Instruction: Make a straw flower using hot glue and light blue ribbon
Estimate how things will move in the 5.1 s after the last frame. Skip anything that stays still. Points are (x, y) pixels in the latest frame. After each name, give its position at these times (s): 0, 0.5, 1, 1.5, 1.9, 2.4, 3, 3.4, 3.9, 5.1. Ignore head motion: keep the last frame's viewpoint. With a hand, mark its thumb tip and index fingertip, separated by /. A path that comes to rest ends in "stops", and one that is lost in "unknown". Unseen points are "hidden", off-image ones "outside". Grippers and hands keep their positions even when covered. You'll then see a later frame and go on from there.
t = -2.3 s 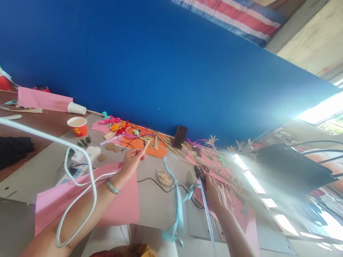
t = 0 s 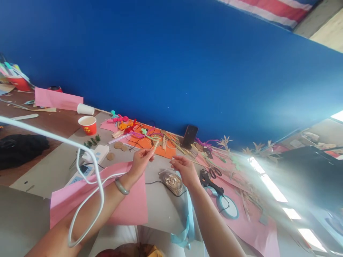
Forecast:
small thin straw strip: (171, 160) (164, 171) (163, 172) (162, 163) (160, 160) (159, 160) hidden hidden hidden hidden
right hand: (172, 160)/(173, 158) (176, 165)/(173, 165) (170, 169)/(168, 171) (159, 164)/(159, 167) (158, 162)/(158, 164) (157, 160)/(157, 164) (157, 160)/(159, 164) (157, 161)/(158, 164) stops

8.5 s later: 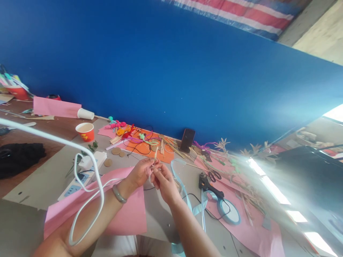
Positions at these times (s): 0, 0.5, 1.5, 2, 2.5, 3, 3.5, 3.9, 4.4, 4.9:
short pale straw flower piece: (156, 153) (155, 154) (157, 153) (161, 157) (163, 158) (164, 160) stops
left hand: (154, 159)/(157, 161) (154, 160)/(155, 162) (156, 161)/(156, 162) (159, 163)/(159, 165) (160, 165)/(160, 168) (159, 167)/(159, 170) stops
right hand: (155, 167)/(156, 170) (156, 168)/(157, 172) (157, 165)/(156, 170) (163, 163)/(161, 162) (163, 164)/(162, 165) (162, 165)/(163, 167) (161, 165)/(163, 167) (162, 166)/(164, 167) stops

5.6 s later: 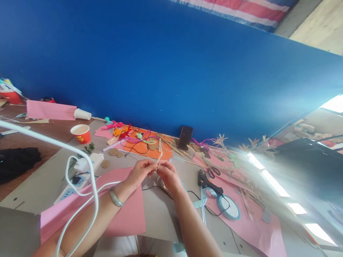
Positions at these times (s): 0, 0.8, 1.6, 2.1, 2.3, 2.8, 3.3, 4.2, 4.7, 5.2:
short pale straw flower piece: (159, 158) (162, 160) (164, 159) (163, 160) (162, 161) (161, 161) (160, 161) (153, 156) stops
left hand: (157, 165)/(156, 169) (158, 167)/(156, 170) (153, 159)/(155, 162) (157, 166)/(157, 169) (157, 167)/(157, 169) (156, 168)/(156, 169) (156, 168)/(156, 168) (151, 161)/(150, 161) stops
right hand: (159, 166)/(159, 164) (160, 163)/(162, 166) (162, 162)/(164, 166) (161, 164)/(163, 167) (160, 164)/(162, 167) (159, 164)/(161, 167) (162, 162)/(161, 166) (221, 147)/(219, 156) (188, 154)/(193, 145) (180, 140)/(190, 140)

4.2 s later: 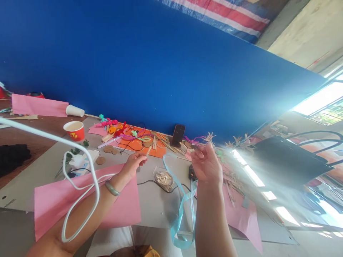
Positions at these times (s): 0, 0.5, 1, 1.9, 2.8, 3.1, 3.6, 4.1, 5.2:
right hand: (209, 141)/(207, 150) (180, 150)/(185, 142) (173, 137)/(183, 137) (174, 136)/(185, 137) (172, 136)/(182, 135) (171, 136)/(181, 134) (175, 140)/(179, 137) (176, 139)/(180, 139) (182, 138)/(179, 134)

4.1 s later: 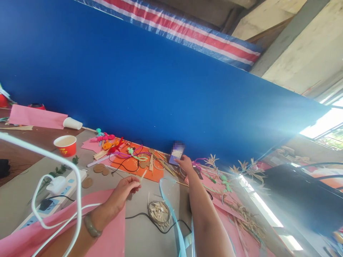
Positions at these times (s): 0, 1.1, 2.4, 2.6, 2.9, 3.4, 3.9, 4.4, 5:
long thin straw stem: hidden hidden hidden (173, 174) (177, 181) (187, 192) (189, 195) (189, 192) (189, 192)
right hand: (175, 159)/(178, 159) (181, 159)/(177, 154) (177, 171)/(176, 172) (183, 174)/(179, 179) (190, 179)/(187, 187) (216, 199)/(212, 202) (227, 209)/(226, 231) (213, 201)/(215, 196) (210, 199)/(207, 202)

